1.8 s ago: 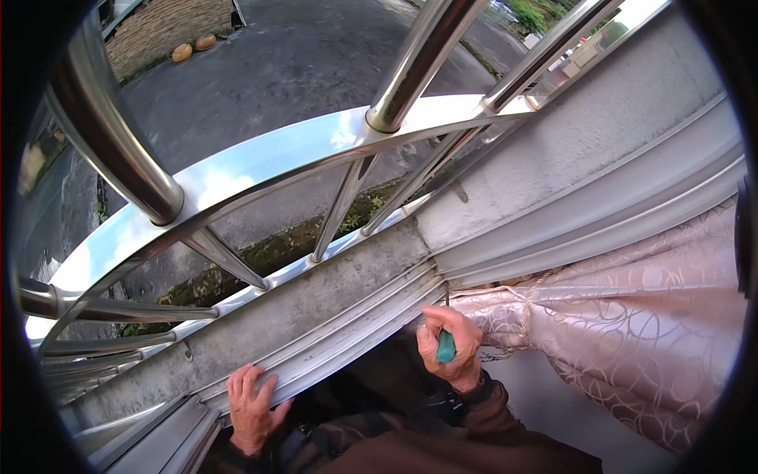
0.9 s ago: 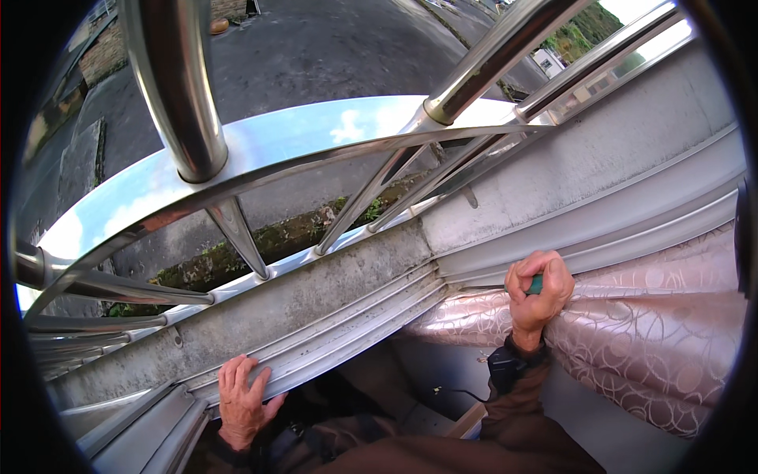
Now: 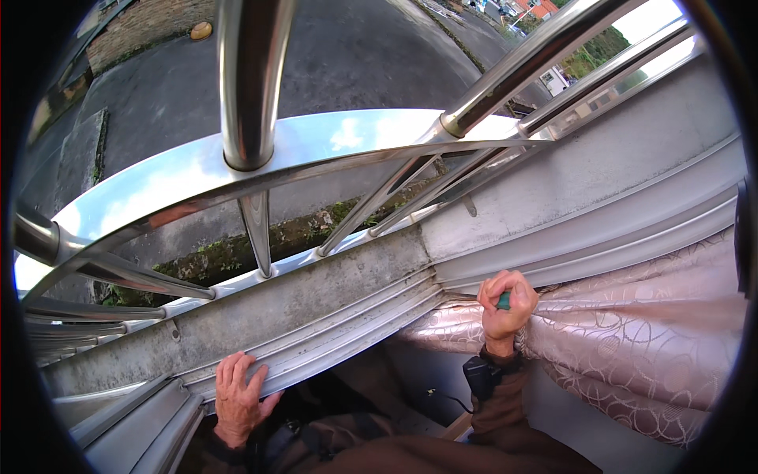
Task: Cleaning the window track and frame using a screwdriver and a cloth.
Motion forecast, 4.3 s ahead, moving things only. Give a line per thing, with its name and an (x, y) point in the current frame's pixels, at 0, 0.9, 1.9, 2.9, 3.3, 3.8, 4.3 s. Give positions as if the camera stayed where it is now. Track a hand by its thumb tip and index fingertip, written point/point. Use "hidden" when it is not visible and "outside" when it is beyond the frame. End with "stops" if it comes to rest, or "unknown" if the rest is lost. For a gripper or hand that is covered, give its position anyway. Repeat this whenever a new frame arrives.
green-handled screwdriver: (500, 301) (527, 271) (523, 303) (522, 285) (518, 288) (509, 294) (510, 273)
left hand: (275, 395)/(264, 371) (273, 396)/(263, 372) (271, 395)/(261, 371) (273, 398)/(261, 374) (272, 399)/(260, 375) (396, 354)/(396, 332) (471, 294)/(462, 290)
right hand: (521, 282)/(496, 293) (547, 244)/(524, 260) (548, 286)/(520, 297) (544, 260)/(521, 274) (543, 271)/(517, 283) (530, 288)/(513, 271) (489, 270)/(497, 261)

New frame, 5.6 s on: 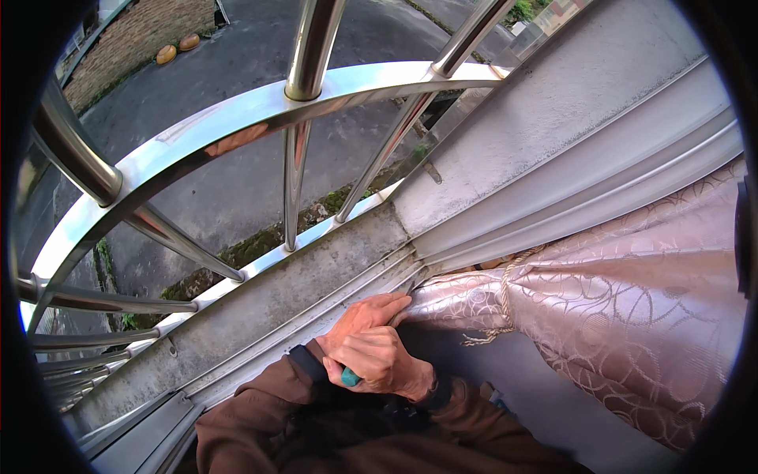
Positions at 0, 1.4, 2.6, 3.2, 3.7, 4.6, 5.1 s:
green-handled screwdriver: (354, 371) (333, 332) (325, 313) (332, 309) (479, 284) (507, 303) (501, 293)
left hand: (398, 326)/(411, 300) (313, 344)/(313, 334) (319, 323)/(314, 313) (328, 321)/(318, 312) (408, 286)/(408, 282) (421, 276)/(420, 275) (412, 270)/(404, 268)
right hand: (335, 357)/(346, 357) (343, 332)/(342, 321) (337, 313)/(338, 304) (343, 311)/(344, 302) (470, 288)/(455, 290) (500, 307)/(486, 306) (503, 299)/(487, 297)

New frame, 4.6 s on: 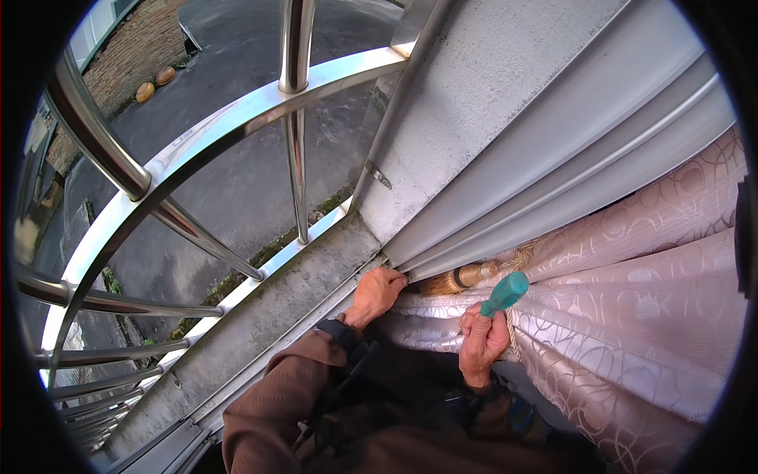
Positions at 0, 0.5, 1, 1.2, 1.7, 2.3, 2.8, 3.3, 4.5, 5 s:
green-handled screwdriver: (489, 307) (479, 299) (483, 299) (482, 297) (482, 300) (413, 269) (454, 315) (451, 281) (432, 264) (450, 307)
left hand: (402, 281)/(403, 279) (393, 275)/(387, 274) (389, 275)/(375, 275) (388, 277)/(375, 276) (393, 276)/(387, 271) (439, 298)/(438, 272) (479, 317)/(472, 301) (476, 288)/(467, 275) (466, 267)/(449, 257) (473, 304)/(463, 290)
right hand: (480, 313)/(466, 312) (480, 306)/(464, 304) (483, 304)/(469, 301) (480, 302)/(466, 299) (467, 311)/(448, 303) (466, 307)/(463, 279) (495, 338)/(465, 336) (470, 258)/(459, 255) (408, 189)/(407, 205) (452, 292)/(439, 285)

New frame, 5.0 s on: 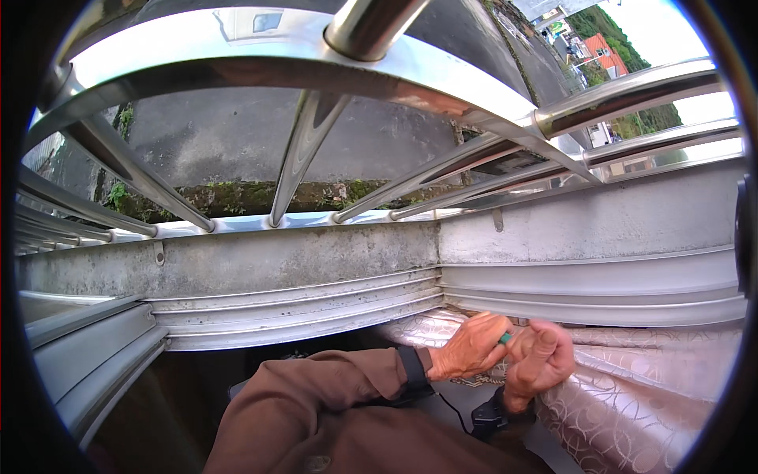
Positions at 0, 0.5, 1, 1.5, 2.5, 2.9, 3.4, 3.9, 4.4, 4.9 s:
green-handled screwdriver: (505, 338) (527, 308) (519, 295) (512, 313) (497, 319) (505, 346) (516, 336) (535, 343) stops
left hand: (503, 345)/(505, 331) (529, 318)/(518, 309) (525, 305)/(517, 297) (518, 322)/(506, 313) (501, 328)/(491, 315) (504, 355)/(501, 340) (472, 314)/(482, 293) (423, 297)/(429, 297) (421, 298)/(419, 297) (406, 300)/(403, 299)
right hand: (542, 326)/(527, 318) (575, 263)/(553, 264) (560, 237)/(541, 245) (555, 270)/(537, 275) (530, 284)/(514, 283) (550, 350)/(533, 334) (565, 364)/(549, 347) (574, 377)/(563, 359) stops

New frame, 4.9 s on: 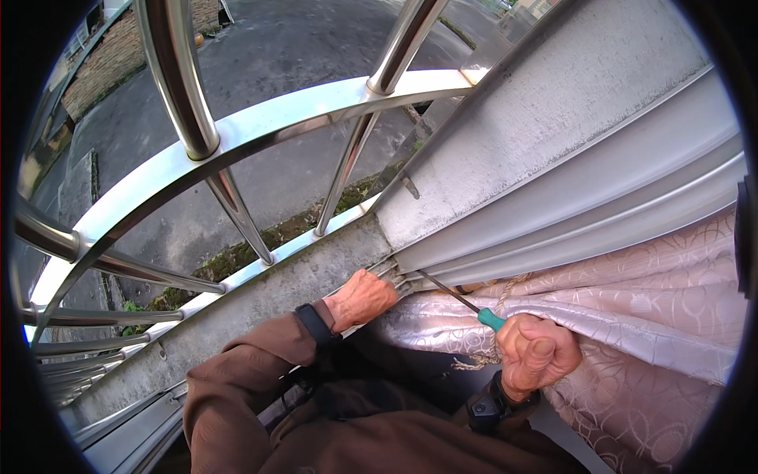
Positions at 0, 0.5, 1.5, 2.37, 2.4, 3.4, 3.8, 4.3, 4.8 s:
green-handled screwdriver: (483, 315) (478, 317) (443, 337) (438, 321) (442, 318) (467, 302) (431, 310) (448, 295) (471, 314)
left hand: (382, 301)/(379, 301) (353, 274)/(355, 279) (377, 345)/(376, 336) (275, 379)/(261, 360) (276, 383)/(261, 363) (282, 389)/(269, 371) (281, 389)/(268, 372) (303, 378)/(296, 364) (396, 302)/(398, 297)
right hand: (539, 350)/(524, 324) (531, 347)/(513, 323) (470, 364)/(463, 354) (486, 306)/(469, 311) (493, 301)/(474, 306) (488, 266)/(478, 269) (479, 279)/(461, 284) (476, 282)/(464, 277) (497, 316)/(484, 306)

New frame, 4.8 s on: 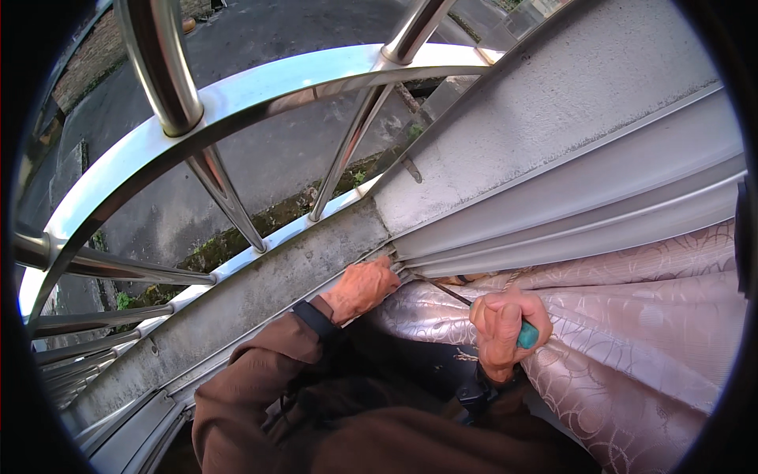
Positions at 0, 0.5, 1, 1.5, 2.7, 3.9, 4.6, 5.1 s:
green-handled screwdriver: (477, 308) (485, 308) (480, 306) (479, 304) (476, 301) (432, 318) (279, 389) (288, 351)
left hand: (392, 289)/(394, 285) (388, 287)/(389, 286) (393, 284)/(391, 283) (392, 287)/(394, 284) (394, 263)/(391, 261) (304, 336)/(299, 314) (295, 397)/(296, 365) (240, 374)/(230, 349)
right hand: (506, 310)/(491, 299) (505, 316)/(493, 304) (506, 316)/(493, 306) (509, 318)/(496, 307) (515, 314)/(497, 305) (453, 369)/(449, 338) (268, 455)/(238, 443) (254, 408)/(260, 386)

